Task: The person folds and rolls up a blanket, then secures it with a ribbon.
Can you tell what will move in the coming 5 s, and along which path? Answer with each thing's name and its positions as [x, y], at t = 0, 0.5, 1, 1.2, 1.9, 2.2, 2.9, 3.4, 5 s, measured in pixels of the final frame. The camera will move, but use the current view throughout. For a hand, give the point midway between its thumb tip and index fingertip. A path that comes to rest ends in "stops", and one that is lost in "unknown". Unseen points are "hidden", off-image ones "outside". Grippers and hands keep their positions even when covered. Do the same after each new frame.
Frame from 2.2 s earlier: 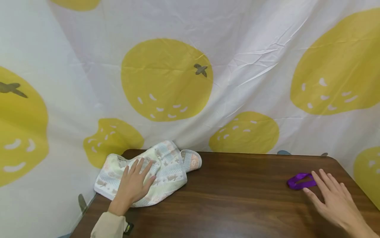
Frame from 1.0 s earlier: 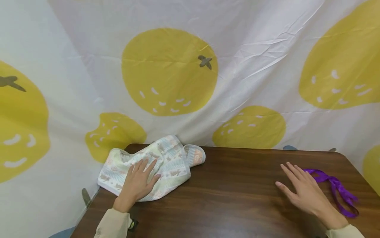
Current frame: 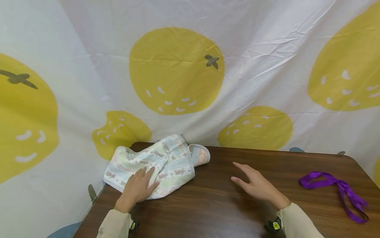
pastel striped blanket: [159, 166] [159, 166] [159, 166] [158, 168] [159, 168] [161, 169] [167, 172] [178, 182] [229, 198]
left hand: [160, 171] [160, 175] [162, 177] [162, 178] [163, 179] [164, 180] [171, 179] [167, 181] [195, 210]
right hand: [232, 166] [212, 165] [200, 163] [195, 164] [192, 171] [195, 167] [210, 166] [229, 168] [295, 190]

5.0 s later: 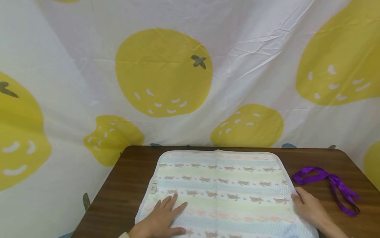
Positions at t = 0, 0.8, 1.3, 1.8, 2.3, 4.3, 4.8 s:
left hand: [189, 210] [183, 184] [183, 183] [183, 184] [215, 198] unknown
right hand: [287, 186] [283, 182] [258, 186] [259, 186] [266, 172] [278, 162] [281, 164]

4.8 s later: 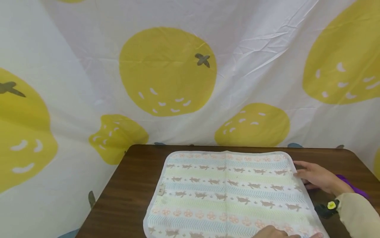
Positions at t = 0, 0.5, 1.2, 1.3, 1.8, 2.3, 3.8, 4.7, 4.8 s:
pastel striped blanket: [230, 196] [231, 194] [215, 187] [212, 186] [200, 189] [188, 188] [185, 193] stops
right hand: [290, 165] [286, 157] [261, 140] [253, 138] [219, 136] [188, 144] [198, 176] [201, 171] [201, 170]

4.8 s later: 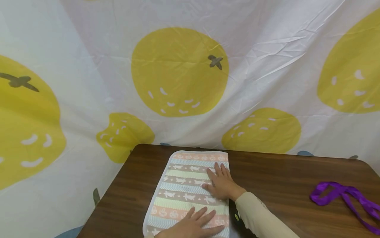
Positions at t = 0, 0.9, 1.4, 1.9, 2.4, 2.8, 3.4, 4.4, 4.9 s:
pastel striped blanket: [190, 196] [205, 197] [225, 198] [239, 200] stops
right hand: [206, 173] [219, 178] [236, 181] [248, 179] [251, 174] [249, 194] [256, 227] outside outside

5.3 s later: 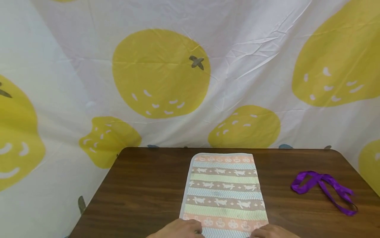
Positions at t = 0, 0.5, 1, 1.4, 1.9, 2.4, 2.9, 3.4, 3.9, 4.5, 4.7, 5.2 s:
left hand: outside outside [205, 230] [204, 216] [203, 211] [203, 211] [205, 213] [211, 223] [208, 221] [208, 217] [206, 215] [209, 213]
right hand: outside [250, 236] outside [250, 224] [252, 219] [252, 219] [244, 231] [242, 231] [244, 226] [246, 220] [249, 219] [249, 217]

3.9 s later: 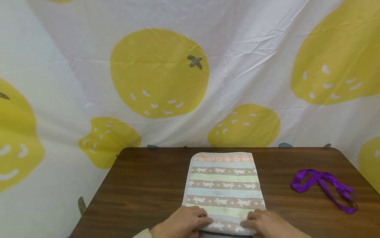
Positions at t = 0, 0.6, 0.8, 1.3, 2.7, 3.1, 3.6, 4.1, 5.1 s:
left hand: [208, 220] [208, 217] [206, 215] [209, 213] [207, 205] [208, 211] [209, 210] [207, 207] [206, 205]
right hand: [244, 225] [247, 219] [249, 218] [250, 216] [247, 208] [242, 216] [239, 214] [241, 209] [252, 212]

